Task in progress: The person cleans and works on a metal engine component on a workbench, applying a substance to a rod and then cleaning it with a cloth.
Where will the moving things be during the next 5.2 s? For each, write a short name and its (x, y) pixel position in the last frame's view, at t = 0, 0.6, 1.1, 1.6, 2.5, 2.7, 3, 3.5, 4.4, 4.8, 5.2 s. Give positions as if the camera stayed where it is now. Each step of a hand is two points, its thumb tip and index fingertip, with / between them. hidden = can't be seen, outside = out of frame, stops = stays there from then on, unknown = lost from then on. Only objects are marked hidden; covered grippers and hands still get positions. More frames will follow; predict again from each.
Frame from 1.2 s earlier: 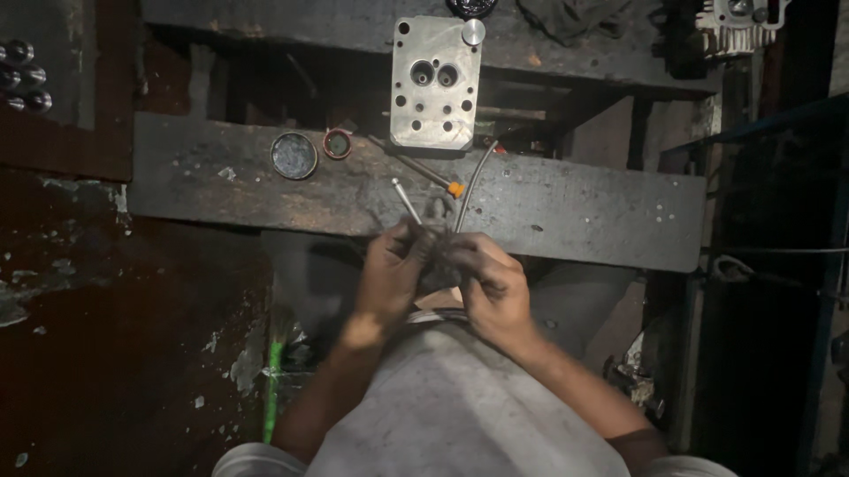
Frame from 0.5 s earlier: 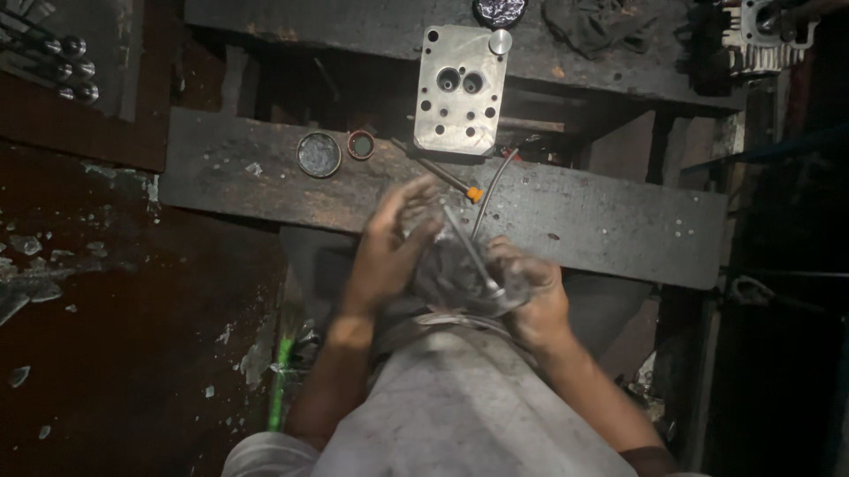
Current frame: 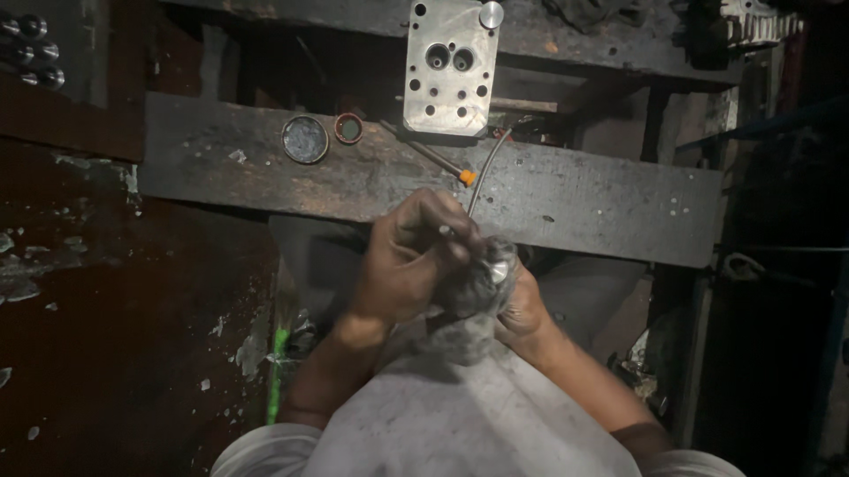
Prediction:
steel engine valve: (474, 252) (457, 236) (432, 220) (422, 204) stops
grey cleaning cloth: (471, 298) (464, 288) (493, 248) (560, 264) (558, 251) (575, 260) (503, 131) (447, 75) (456, 53) (446, 98) (478, 54)
left hand: (466, 245)/(456, 237) (446, 223)/(455, 206) (430, 217)/(420, 202) (442, 217)/(431, 185) (398, 194)/(382, 171) (334, 194)/(315, 180) (305, 218)/(298, 215) (308, 216)/(298, 216) (305, 222)/(288, 216) (306, 224)/(288, 217) (311, 227)/(278, 222)
right hand: (484, 268)/(470, 242) (488, 274)/(487, 238) (518, 250)/(512, 220) (606, 248)/(576, 231) (592, 272)/(559, 227) (589, 241)/(568, 222) (506, 110)/(505, 112) (444, 79)/(449, 78) (453, 61)/(437, 52) (444, 89)/(454, 83) (466, 45)/(452, 51)

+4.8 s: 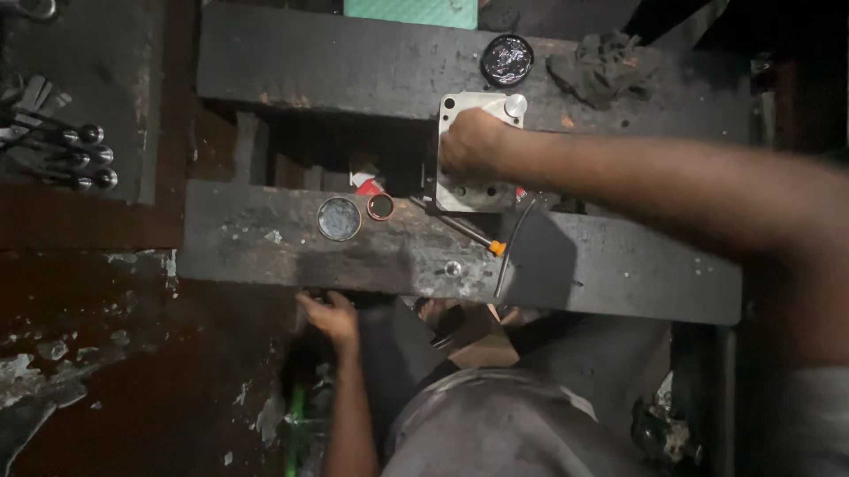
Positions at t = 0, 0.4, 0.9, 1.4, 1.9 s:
grey cleaning cloth: (467, 170) (499, 132) (472, 148) (476, 165) (466, 156)
right hand: (465, 161)/(474, 155) (487, 126)/(473, 130) (458, 143)/(462, 139) (498, 136)/(495, 142) (473, 159)/(478, 157)

